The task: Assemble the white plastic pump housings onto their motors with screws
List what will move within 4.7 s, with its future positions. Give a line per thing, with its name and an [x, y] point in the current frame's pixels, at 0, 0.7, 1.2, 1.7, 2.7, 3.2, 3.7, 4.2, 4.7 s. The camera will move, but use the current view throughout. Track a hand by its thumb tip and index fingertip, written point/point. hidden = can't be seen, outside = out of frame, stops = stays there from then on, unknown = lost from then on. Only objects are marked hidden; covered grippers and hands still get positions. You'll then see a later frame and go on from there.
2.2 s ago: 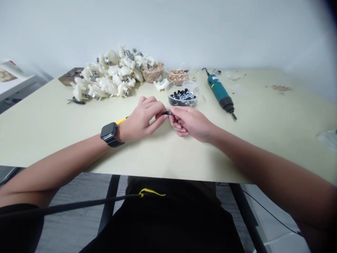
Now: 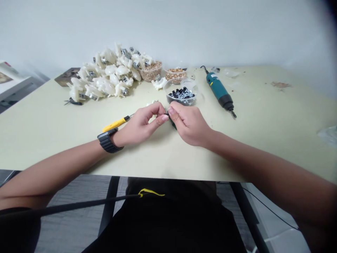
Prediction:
small black plastic clamp with screw: [167, 113] [167, 116] [163, 107] [170, 106] [175, 110] hidden hidden hidden hidden
left hand: [171, 119]/[160, 121] [169, 121]/[159, 122] [169, 113]/[156, 114] [163, 104]/[153, 105] [169, 120]/[153, 115] [168, 124]/[160, 122] [169, 122]/[163, 120] [170, 120]/[168, 115] [168, 116]/[168, 113]
right hand: [164, 110]/[177, 121] [165, 109]/[179, 121] [161, 111]/[167, 110] [167, 104]/[174, 105] [175, 108]/[172, 112] [168, 118]/[172, 129] [169, 121]/[171, 127] [174, 113]/[181, 123] [168, 108]/[176, 125]

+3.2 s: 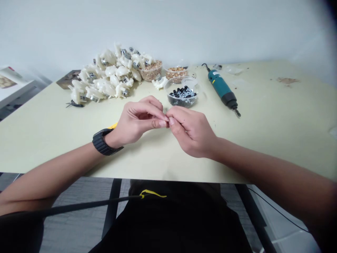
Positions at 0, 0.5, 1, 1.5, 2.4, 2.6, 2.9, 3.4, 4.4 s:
left hand: [170, 126]/[162, 123] [171, 123]/[165, 121] [171, 121]/[169, 116] [170, 116]/[170, 114] [170, 117]/[169, 117] [170, 116]/[168, 116] [162, 103]/[153, 104] [151, 92]/[141, 95] [157, 123]/[158, 105]
right hand: [170, 119]/[174, 131] [171, 122]/[173, 128] [175, 114]/[183, 123] [169, 109]/[178, 126] [169, 110]/[179, 127] [170, 112]/[177, 127] [173, 111]/[171, 118] [165, 114]/[171, 112] [167, 115]/[171, 110]

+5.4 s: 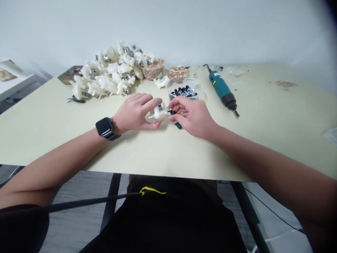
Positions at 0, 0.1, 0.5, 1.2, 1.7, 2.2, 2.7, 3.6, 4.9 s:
small black plastic clamp with screw: [172, 112] [172, 111] [170, 111] [162, 100] [158, 98] [158, 101] [160, 101] [156, 102] [150, 96]
white plastic pump housing with motor: [157, 113] [158, 113] [160, 110] [158, 103] [169, 105] [169, 108] [171, 107] [170, 108] [160, 107]
green-handled screwdriver: [177, 124] [177, 124] hidden hidden hidden hidden hidden hidden [180, 108]
left hand: [162, 121]/[161, 106] [162, 121]/[161, 105] [164, 120]/[165, 102] [167, 108]/[160, 100] [165, 106]/[158, 99] [165, 107]/[158, 101] [161, 103]/[158, 101] [166, 108]/[157, 101] [156, 100]/[151, 96]
right hand: [172, 116]/[170, 111] [173, 115]/[170, 112] [174, 113]/[170, 111] [163, 116]/[163, 99] [166, 112]/[162, 99] [167, 116]/[161, 101] [170, 115]/[162, 102] [167, 115]/[160, 101] [187, 103]/[190, 110]

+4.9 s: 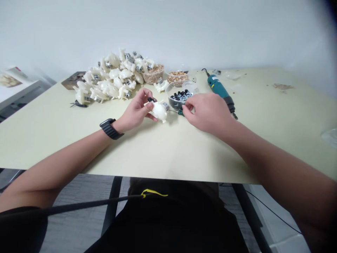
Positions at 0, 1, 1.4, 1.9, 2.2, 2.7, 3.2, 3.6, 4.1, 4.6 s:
small black plastic clamp with screw: [151, 100] [152, 106] [152, 108] [152, 109] [152, 109] [152, 111] [152, 112] [154, 114] stops
white plastic pump housing with motor: [160, 111] [156, 119] [154, 122] [154, 123] [154, 124] [155, 127] [154, 128] [155, 130] stops
green-handled screwdriver: [180, 112] [186, 107] [183, 114] [182, 116] [183, 117] [183, 118] [184, 119] [183, 121] [186, 122] [183, 123]
left hand: [156, 104]/[152, 100] [158, 112]/[156, 108] [158, 116]/[156, 110] [159, 116]/[154, 111] [155, 114]/[155, 112] [155, 117]/[155, 113] [152, 113]/[156, 114] [153, 117]/[158, 117] [155, 119]/[159, 118] [155, 119]/[158, 119]
right hand: [186, 106]/[190, 113] [178, 109]/[182, 112] [175, 117]/[177, 118] [175, 119]/[177, 121] [175, 118]/[178, 121] [175, 120]/[177, 124] [174, 121]/[177, 124] [175, 124]/[179, 122] [172, 125]/[181, 127] [171, 125]/[180, 125]

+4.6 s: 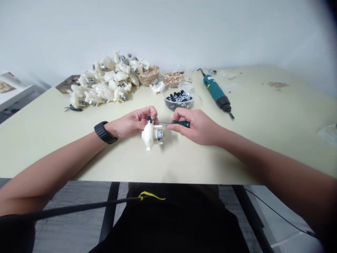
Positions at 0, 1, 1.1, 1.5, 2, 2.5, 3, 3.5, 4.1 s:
small black plastic clamp with screw: [149, 118] [149, 119] [150, 116] [149, 115] [149, 117] [149, 119] [150, 121] [149, 121] [152, 126]
white plastic pump housing with motor: [152, 134] [152, 134] [154, 132] [152, 131] [153, 133] [153, 135] [154, 136] [155, 138] [156, 141]
left hand: [150, 122]/[154, 120] [152, 122]/[153, 120] [151, 121]/[153, 119] [149, 121]/[153, 118] [151, 123]/[153, 119] [151, 125]/[153, 121] [151, 127]/[153, 122] [153, 129]/[153, 123] [156, 135]/[155, 128]
right hand: [167, 127]/[177, 126] [163, 130]/[176, 130] [163, 132]/[176, 127] [168, 127]/[177, 126] [165, 130]/[176, 128] [167, 128]/[174, 131] [167, 129]/[174, 127] [165, 126]/[175, 135] [169, 131]/[178, 138]

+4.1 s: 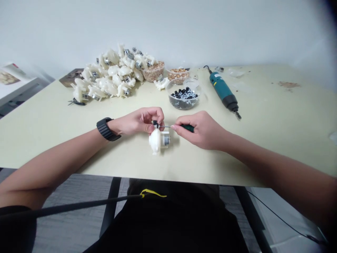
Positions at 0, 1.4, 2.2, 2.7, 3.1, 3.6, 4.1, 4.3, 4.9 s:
small black plastic clamp with screw: [155, 123] [159, 104] [159, 103] [159, 105] [159, 106] [158, 106] [160, 107] [161, 109] [162, 110]
white plastic pump housing with motor: [159, 139] [166, 117] [158, 116] [157, 118] [157, 118] [157, 119] [158, 119] [158, 121] [161, 122]
green-handled screwdriver: [186, 128] [185, 117] [185, 113] [185, 112] [184, 114] [184, 116] stops
left hand: [159, 132]/[159, 126] [176, 130]/[172, 113] [162, 127]/[165, 112] [160, 129]/[164, 115] [159, 130]/[164, 115] [161, 130]/[162, 117] [162, 131]/[165, 116] [162, 132]/[165, 118] [164, 132]/[165, 119]
right hand: [172, 129]/[182, 137] [168, 123]/[172, 117] [176, 115]/[179, 116] [179, 115]/[181, 116] [178, 116]/[180, 116] [174, 116]/[181, 123] [174, 116]/[179, 120] [175, 119]/[179, 119] [175, 118]/[179, 124]

